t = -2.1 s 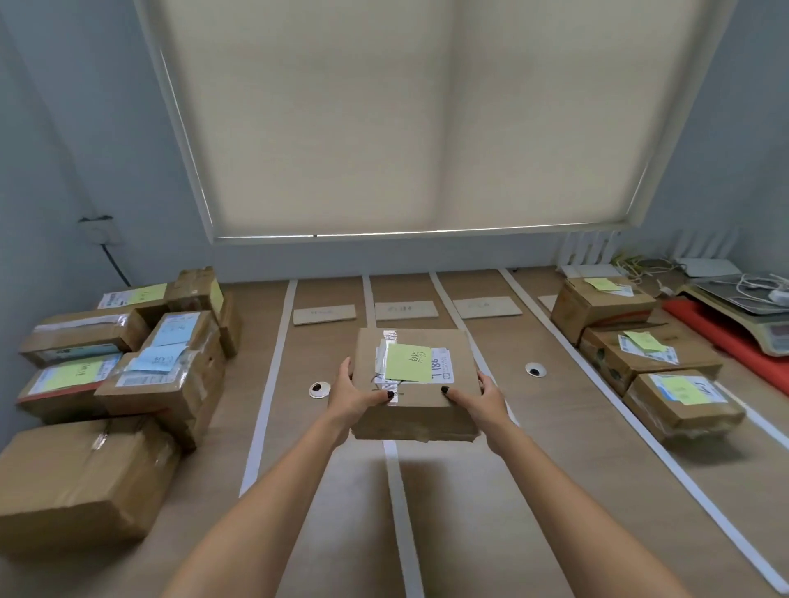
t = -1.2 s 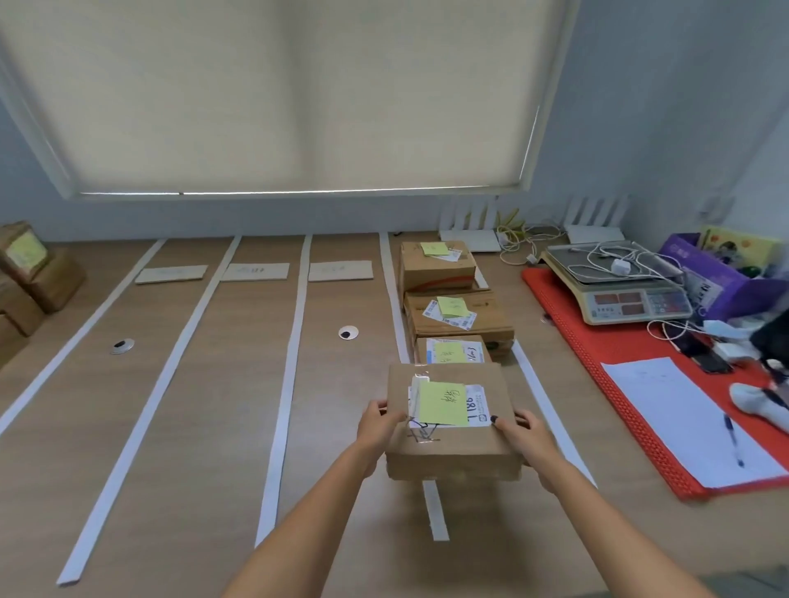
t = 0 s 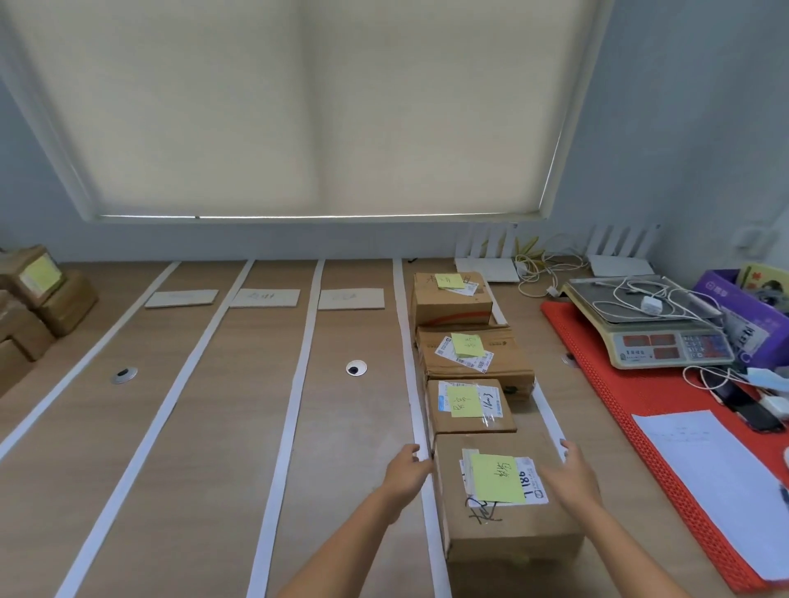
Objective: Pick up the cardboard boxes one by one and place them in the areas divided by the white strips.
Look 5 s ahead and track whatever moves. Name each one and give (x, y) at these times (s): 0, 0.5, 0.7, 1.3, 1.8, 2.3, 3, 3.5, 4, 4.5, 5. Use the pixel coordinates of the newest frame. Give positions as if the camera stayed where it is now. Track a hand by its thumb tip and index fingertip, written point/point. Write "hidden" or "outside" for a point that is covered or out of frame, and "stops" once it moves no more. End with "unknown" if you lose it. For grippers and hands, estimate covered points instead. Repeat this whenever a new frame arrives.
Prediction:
small box with blue note, shiny tape and orange print: outside outside outside outside outside outside outside outside (92, 355) (236, 342) (316, 353)
left hand: (428, 461)/(416, 444) (201, 423)/(208, 384) (117, 425)/(126, 383) (56, 404)/(72, 361) outside outside outside outside (31, 375)/(43, 354) (187, 355)/(203, 338) (280, 363)/(287, 351)
right hand: (536, 467)/(558, 443) (273, 421)/(294, 385) (174, 426)/(201, 383) (55, 419)/(85, 373) outside outside outside outside (86, 357)/(112, 335) (239, 343)/(257, 325) (328, 354)/(343, 341)

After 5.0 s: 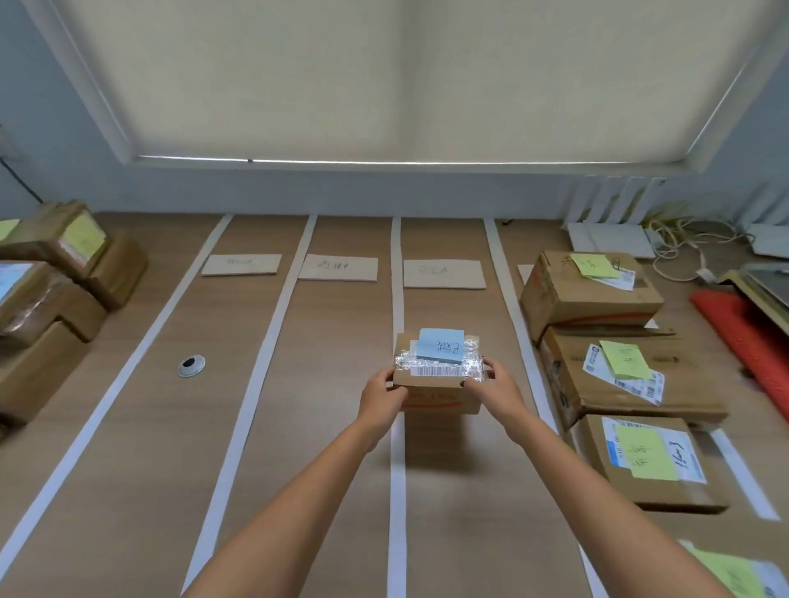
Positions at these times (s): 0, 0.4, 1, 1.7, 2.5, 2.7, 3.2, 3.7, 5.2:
small box with blue note, shiny tape and orange print: (438, 370) (451, 354) (436, 295) stops
left hand: (402, 392)/(406, 369) (426, 366)/(429, 346) (417, 307)/(419, 290) (407, 335)/(396, 316) (216, 392)/(222, 343) (140, 411)/(152, 351) (17, 426)/(20, 354) outside outside
right hand: (464, 381)/(476, 357) (480, 359)/(488, 341) (458, 302)/(467, 289) (456, 339)/(468, 320) (256, 403)/(286, 346) (186, 413)/(221, 352) (63, 415)/(97, 349) outside outside

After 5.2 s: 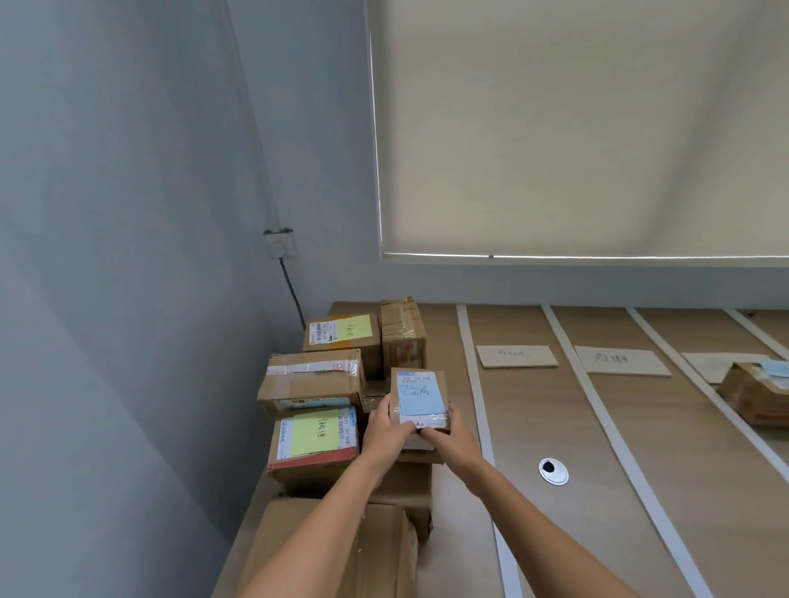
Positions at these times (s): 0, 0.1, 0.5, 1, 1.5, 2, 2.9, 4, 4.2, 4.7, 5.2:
small narrow box with blue note: (419, 403) (427, 408) (462, 447) (481, 456) (488, 448) (629, 457) outside outside outside outside outside
left hand: (415, 419)/(393, 388) (422, 422)/(398, 390) (440, 437)/(416, 411) (469, 455)/(457, 443) (476, 452)/(455, 437) (633, 465)/(603, 433) outside outside outside outside outside
right hand: (414, 426)/(438, 399) (421, 432)/(448, 404) (488, 440)/(483, 430) (503, 455)/(518, 445) (497, 455)/(524, 427) (654, 478)/(679, 441) outside outside outside outside outside

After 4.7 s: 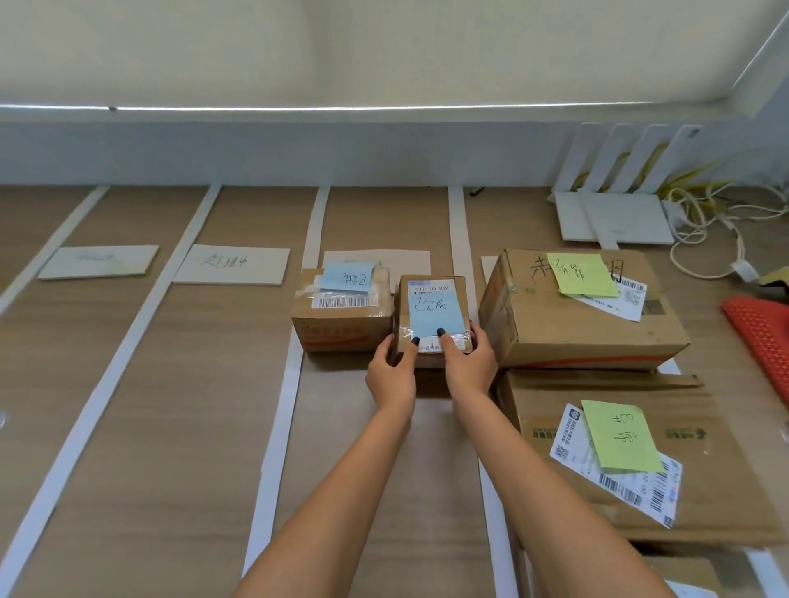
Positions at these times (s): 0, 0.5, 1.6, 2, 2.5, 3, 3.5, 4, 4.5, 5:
left hand: (410, 342)/(390, 332) (395, 374)/(370, 343) outside outside outside outside outside outside outside outside
right hand: (444, 333)/(467, 320) (439, 392)/(475, 351) outside outside outside outside outside outside outside outside

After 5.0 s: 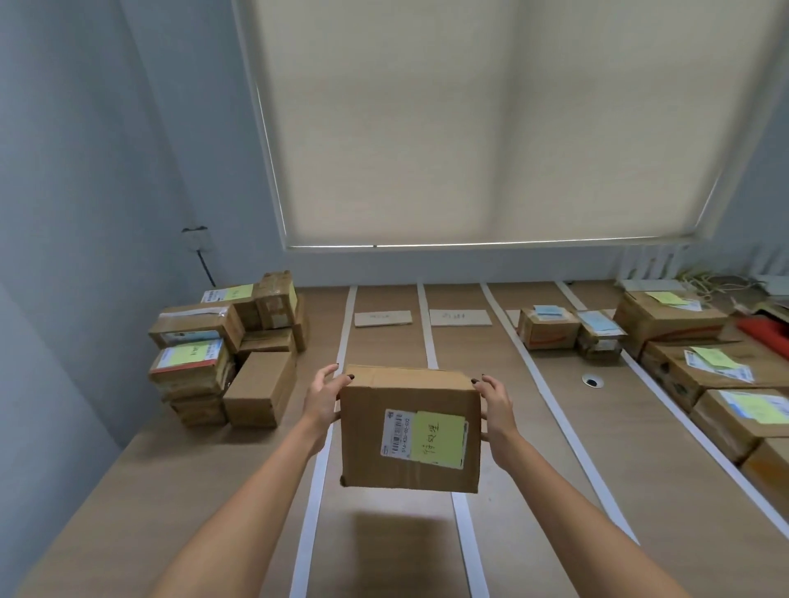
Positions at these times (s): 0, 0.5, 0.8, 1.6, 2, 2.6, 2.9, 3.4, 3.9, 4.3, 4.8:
large taped cardboard box with green note: (409, 428) (410, 416) (405, 420) (381, 443) (385, 415) (387, 343) (386, 327) (382, 315) stops
left hand: (347, 373)/(339, 365) (361, 392)/(359, 388) (357, 394)/(361, 388) (341, 450)/(332, 431) (350, 422)/(335, 404) (355, 338)/(348, 328) (355, 319)/(349, 313) (351, 320)/(343, 310) (342, 332)/(334, 314) (280, 353)/(273, 336) (247, 381)/(236, 369)
right hand: (475, 382)/(479, 374) (467, 391)/(468, 393) (453, 398)/(449, 396) (413, 448)/(423, 424) (415, 415)/(428, 408) (410, 337)/(421, 336) (407, 318)/(418, 317) (400, 323)/(410, 314) (362, 335)/(371, 320) (307, 356)/(318, 340) (263, 380)/(281, 371)

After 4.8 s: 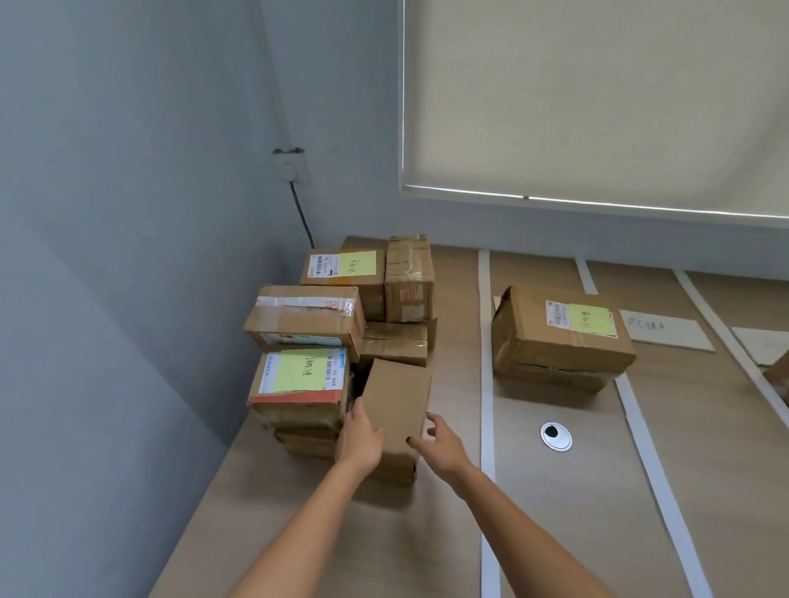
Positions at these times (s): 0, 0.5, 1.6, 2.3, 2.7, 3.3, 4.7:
oblong plain cardboard box with green note on one side: (393, 415) (420, 414) (584, 470) (587, 446) (594, 427) (603, 419) (593, 449)
left hand: (380, 424)/(360, 395) (402, 433)/(391, 417) (601, 509)/(507, 398) (550, 458)/(516, 415) (555, 441)/(533, 406) (580, 456)/(547, 393) (584, 464)/(549, 419)
right hand: (407, 433)/(425, 410) (424, 440)/(444, 411) (683, 512)/(695, 458) (756, 508)/(709, 415) (696, 462)/(694, 418) (709, 485)/(709, 444) (691, 475)/(690, 447)

